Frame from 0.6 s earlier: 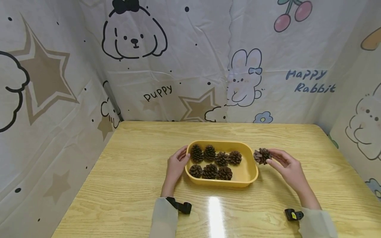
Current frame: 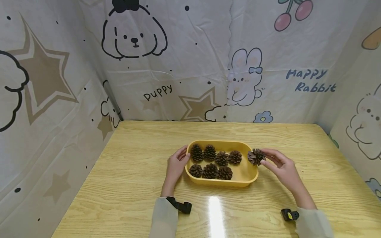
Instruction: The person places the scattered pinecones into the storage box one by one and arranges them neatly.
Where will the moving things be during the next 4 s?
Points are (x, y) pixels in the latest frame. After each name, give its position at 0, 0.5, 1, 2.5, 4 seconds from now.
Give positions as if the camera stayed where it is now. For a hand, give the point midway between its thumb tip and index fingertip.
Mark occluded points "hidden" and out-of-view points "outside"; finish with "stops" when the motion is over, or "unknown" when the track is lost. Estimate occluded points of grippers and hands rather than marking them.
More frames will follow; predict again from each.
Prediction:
brown pinecone: (256, 157) (248, 160) (244, 163) (239, 172) hidden
right hand: (259, 155) (251, 157) (246, 161) (238, 168) unknown

